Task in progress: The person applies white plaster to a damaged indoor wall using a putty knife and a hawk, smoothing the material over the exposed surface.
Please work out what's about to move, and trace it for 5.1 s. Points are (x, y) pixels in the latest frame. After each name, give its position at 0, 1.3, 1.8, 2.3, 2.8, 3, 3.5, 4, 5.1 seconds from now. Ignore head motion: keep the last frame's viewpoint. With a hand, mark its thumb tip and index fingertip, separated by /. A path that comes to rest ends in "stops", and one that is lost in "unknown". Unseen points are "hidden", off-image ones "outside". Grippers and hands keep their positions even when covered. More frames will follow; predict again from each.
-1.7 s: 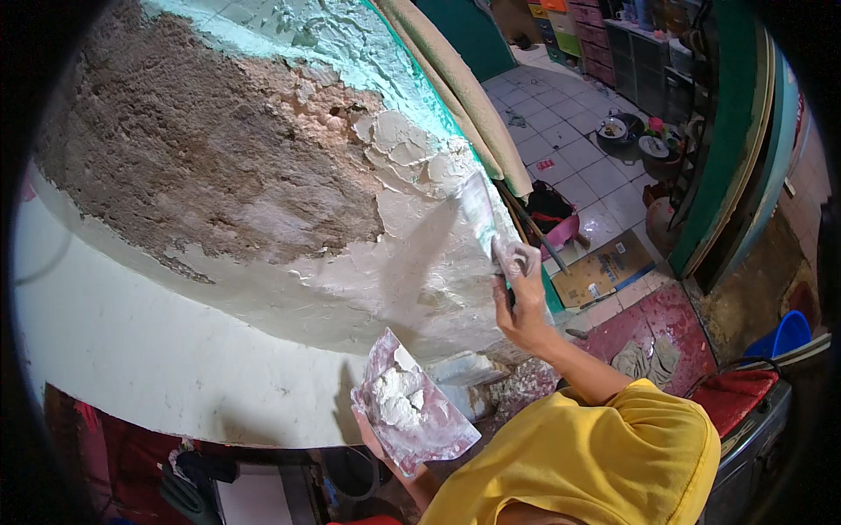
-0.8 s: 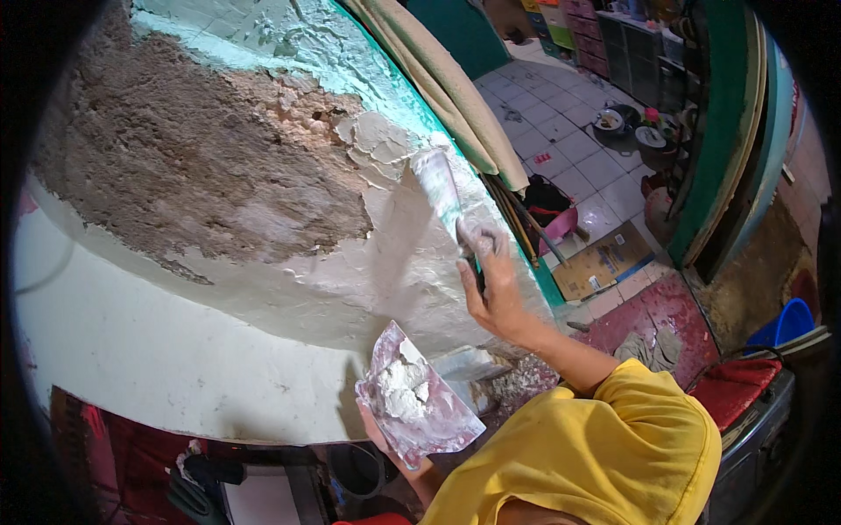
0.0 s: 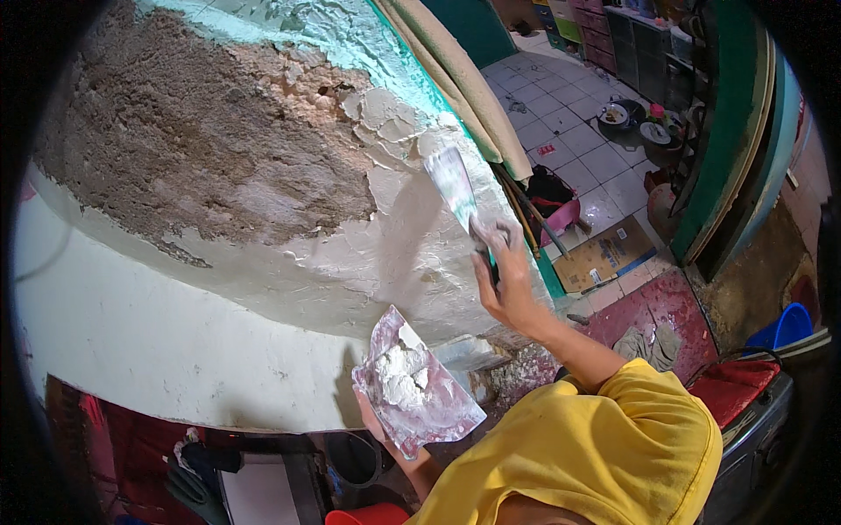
green-handled putty knife: (465, 211) (397, 111) (411, 141) (386, 174) (353, 195) (343, 163) (333, 152) (383, 183) (381, 153)
pink hawk board with white plaster: (413, 386) (420, 380) (424, 375) (424, 373) (425, 374) (429, 370) stops
left hand: (358, 386)/(375, 360) (361, 388)/(375, 358) (367, 380)/(382, 352) (372, 376)/(383, 350) stops
right hand: (482, 257)/(479, 221) (462, 58)/(399, 93) (473, 94)/(416, 121) (425, 149)/(391, 160) (385, 170)/(360, 184) (385, 128)/(336, 160) (373, 106)/(332, 140) (425, 148)/(383, 172) (437, 118)/(390, 134)

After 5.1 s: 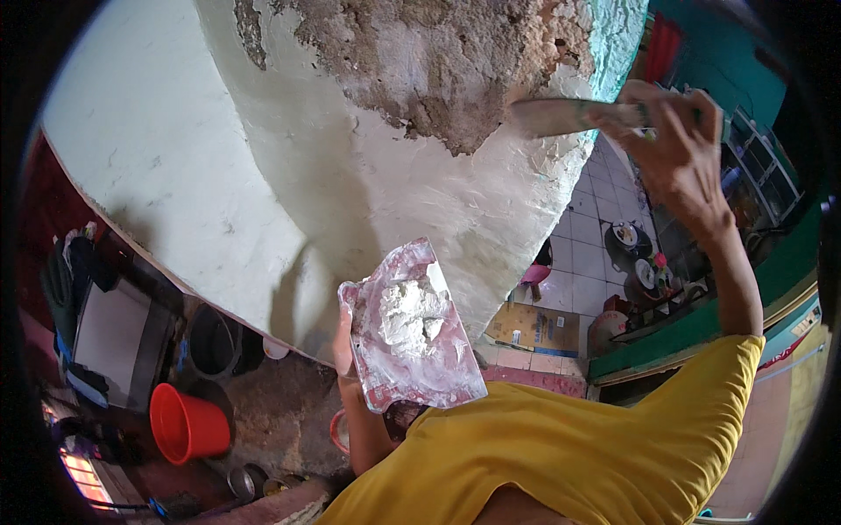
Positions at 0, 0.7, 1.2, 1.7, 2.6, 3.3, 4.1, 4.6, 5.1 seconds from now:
green-handled putty knife: (582, 115) (603, 137) (606, 98) (519, 162) (540, 159) (577, 149) (582, 133) (500, 276) (521, 278)
pink hawk board with white plaster: (411, 328) (409, 330) (408, 331) (411, 330) (413, 328) (414, 330) (411, 329) (423, 333) (394, 353)
right hand: (638, 134)/(611, 114) (653, 161)/(629, 140) (672, 135)/(644, 108) (560, 173)/(523, 161) (578, 165)/(544, 158) (619, 154)/(592, 147) (634, 141)/(603, 127) (546, 279)/(515, 269) (563, 274)/(532, 270)

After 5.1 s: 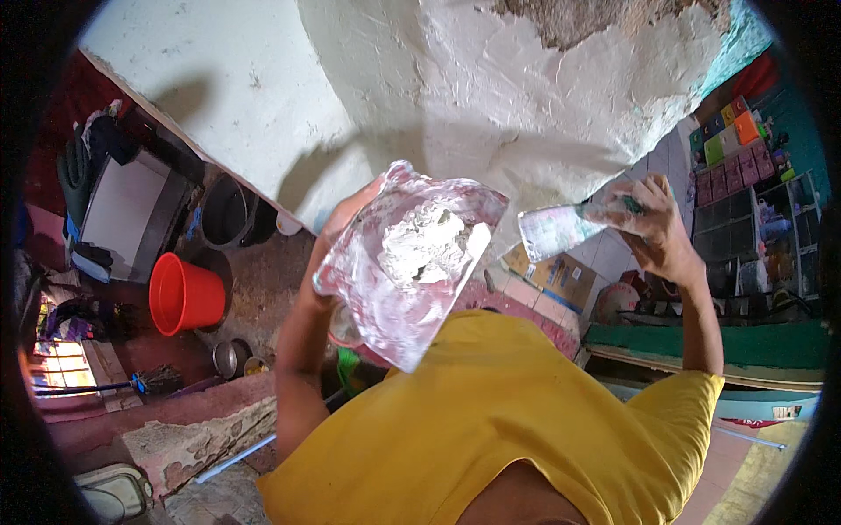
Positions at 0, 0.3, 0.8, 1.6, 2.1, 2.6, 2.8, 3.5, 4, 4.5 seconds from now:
green-handled putty knife: (580, 222) (542, 250) (555, 254) (679, 162) (655, 150) (566, 263) (571, 266) (655, 136) (661, 133) (643, 139)
pink hawk board with white plaster: (413, 259) (408, 278) (414, 264) (447, 257) (445, 254) (458, 253) (455, 248) stops
left hand: (378, 189)/(407, 184) (402, 197)/(422, 203) (382, 194)/(409, 193) (399, 196)/(435, 190) (400, 193)/(436, 188) (414, 187)/(448, 177) (407, 180)/(445, 171) (401, 184)/(440, 178) (404, 185)/(444, 180) (407, 181)/(452, 181)
right hand: (623, 237)/(595, 217) (597, 253)/(558, 243) (582, 269)/(564, 245) (698, 196)/(694, 184) (673, 195)/(674, 178) (591, 270)/(586, 261) (593, 277)/(593, 263) (671, 183)/(681, 149) (683, 180)/(678, 155) (670, 194)/(666, 165)

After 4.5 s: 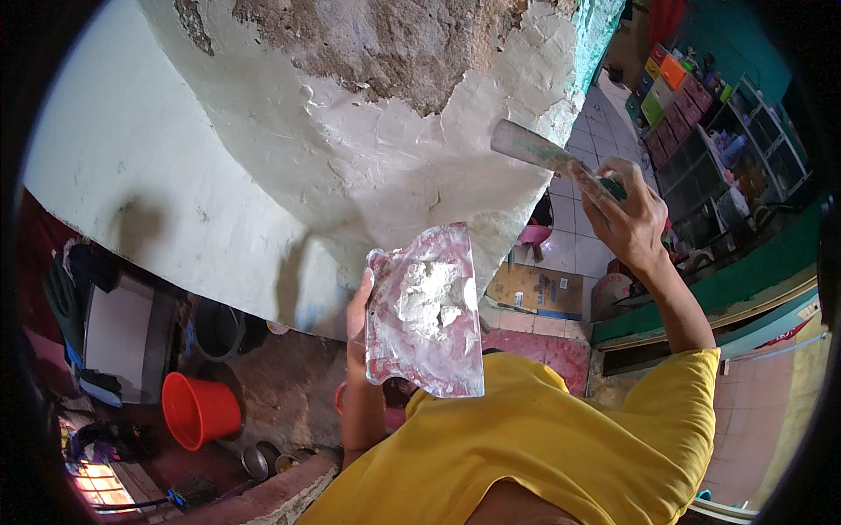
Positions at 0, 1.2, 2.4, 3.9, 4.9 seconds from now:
green-handled putty knife: (553, 157) (550, 155) (564, 117) (561, 131) (596, 133)
right hand: (596, 194)/(580, 173) (600, 179)/(577, 158) (620, 128)/(596, 115) (616, 158)/(611, 145) (625, 154)/(631, 140)

